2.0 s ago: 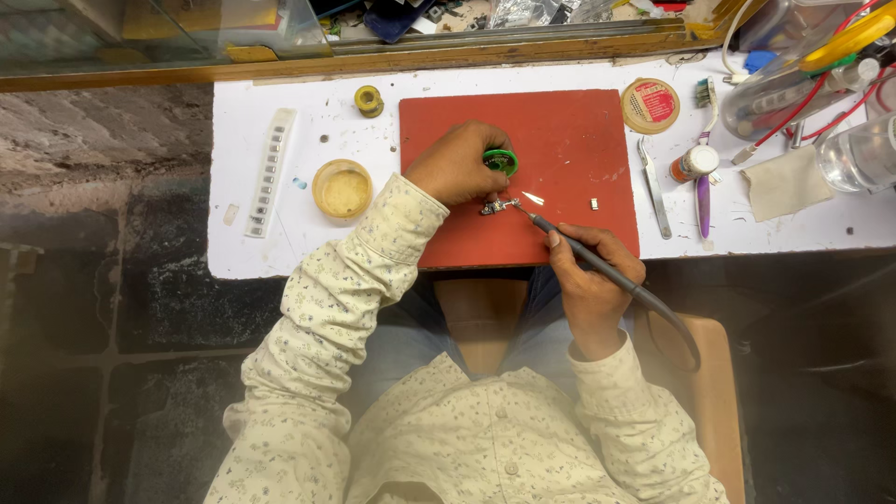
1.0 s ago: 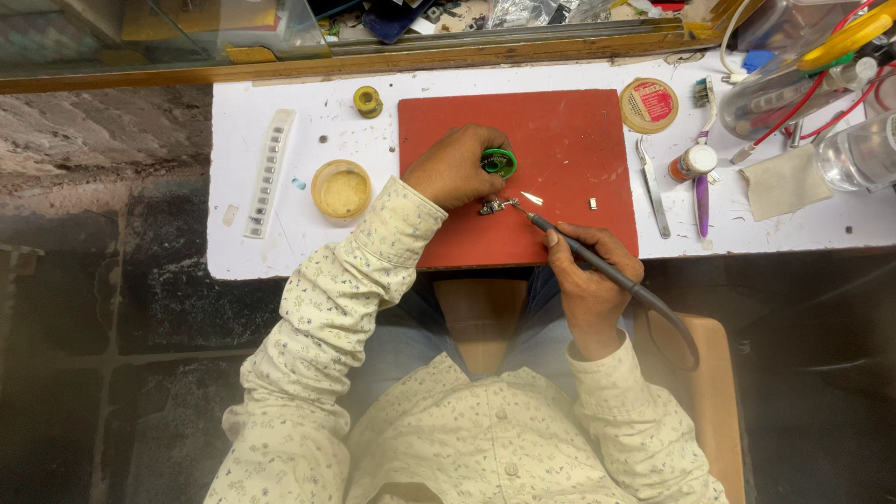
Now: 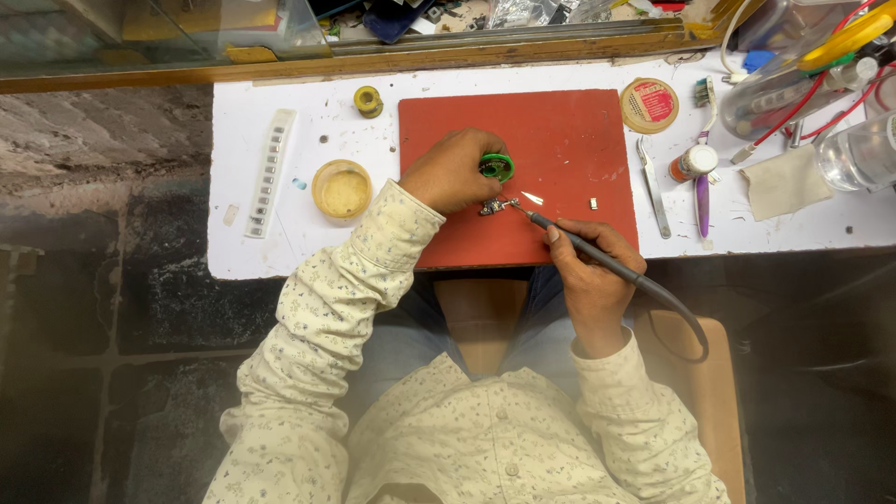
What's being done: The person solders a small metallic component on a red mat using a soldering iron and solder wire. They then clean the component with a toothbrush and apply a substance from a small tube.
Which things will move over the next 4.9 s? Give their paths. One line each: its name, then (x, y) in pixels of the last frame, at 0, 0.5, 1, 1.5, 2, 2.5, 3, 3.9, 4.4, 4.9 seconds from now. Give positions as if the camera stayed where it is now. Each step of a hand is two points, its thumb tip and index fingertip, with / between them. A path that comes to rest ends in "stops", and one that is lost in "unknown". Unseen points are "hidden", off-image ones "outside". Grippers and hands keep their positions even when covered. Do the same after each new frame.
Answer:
green solder wire spool: (496, 167) (493, 169) (490, 168) (489, 168) (469, 169) (482, 169) stops
right hand: (555, 230)/(562, 222) (554, 229)/(560, 222) (553, 229)/(558, 222) (550, 231)/(557, 224) (578, 229)/(584, 222) (557, 237)/(564, 230) (549, 238)/(557, 230) stops

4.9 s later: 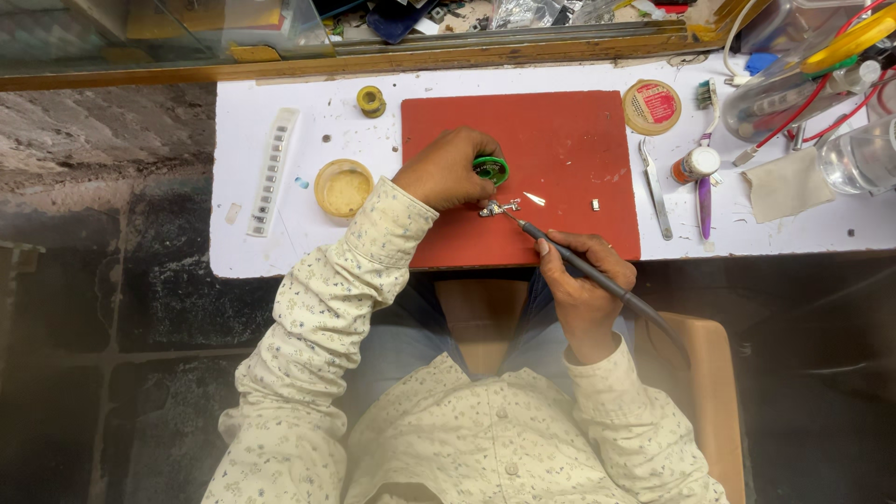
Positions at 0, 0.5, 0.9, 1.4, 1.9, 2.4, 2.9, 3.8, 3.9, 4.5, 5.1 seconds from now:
left hand: (490, 195)/(494, 176) (493, 191)/(496, 180) (485, 190)/(489, 171) (462, 328)/(459, 295) (400, 458)/(388, 414) (418, 403)/(398, 366) (465, 196)/(442, 155) (490, 177)/(484, 157) (492, 175)/(486, 158) (494, 188)/(496, 162) (494, 190)/(490, 173)

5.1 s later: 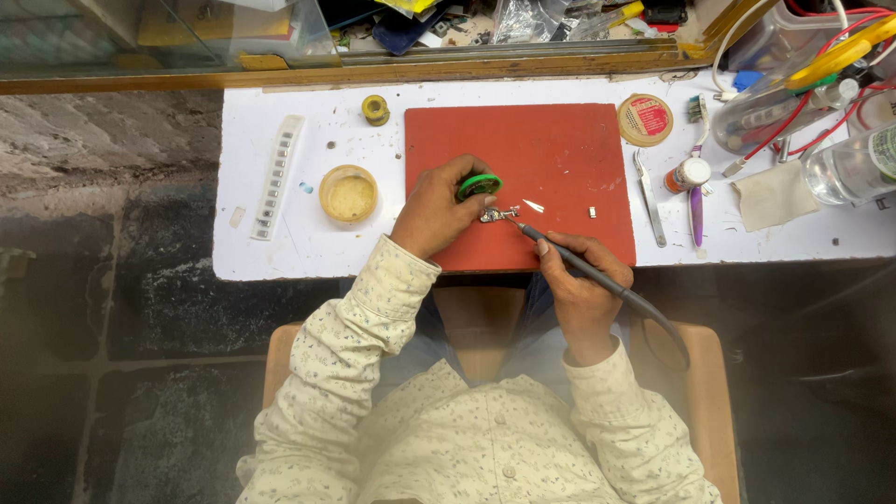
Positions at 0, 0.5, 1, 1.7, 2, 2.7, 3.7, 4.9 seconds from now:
green solder wire spool: (479, 186) (472, 177) (493, 177) stops
right hand: (545, 244)/(551, 234) (563, 242)/(570, 233) (564, 246)/(572, 239) (549, 246)/(558, 238) stops

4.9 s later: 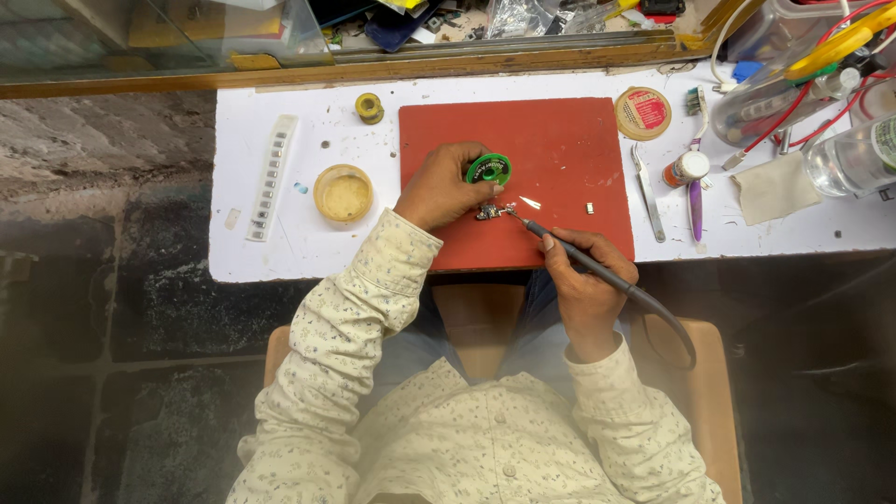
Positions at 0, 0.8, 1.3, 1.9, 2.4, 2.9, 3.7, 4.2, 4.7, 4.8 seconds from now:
black corded soldering iron: (582, 258) (581, 256) (579, 256) (579, 256) (578, 256) (581, 254) (586, 240) (588, 237) (594, 249) (599, 246)
right hand: (549, 238)/(557, 232) (547, 238)/(552, 232) (546, 239)/(551, 232) (546, 238)/(551, 234) (546, 237)/(551, 233) (547, 234)/(551, 230) (545, 223)/(548, 220) (547, 220)/(549, 219) (558, 229)/(563, 225) (566, 228)/(570, 225)

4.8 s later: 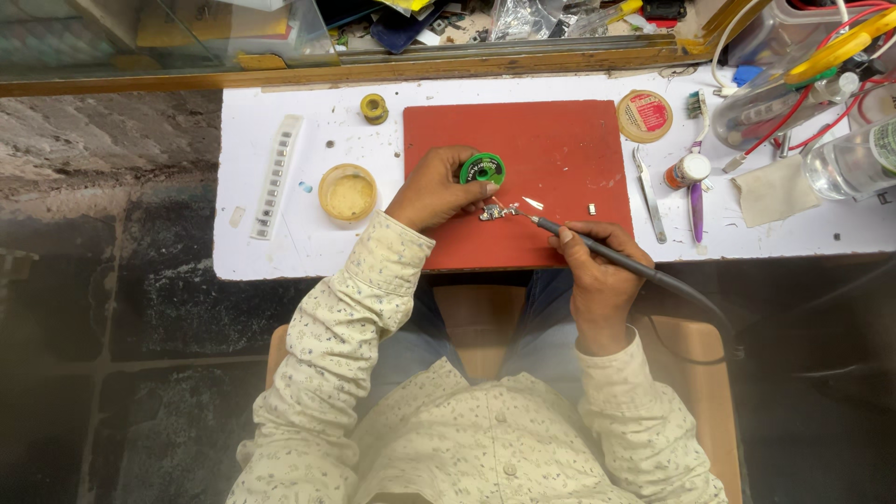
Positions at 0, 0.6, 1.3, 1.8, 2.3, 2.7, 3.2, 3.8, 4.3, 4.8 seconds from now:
green solder wire spool: (482, 169) (486, 176) (498, 176) stops

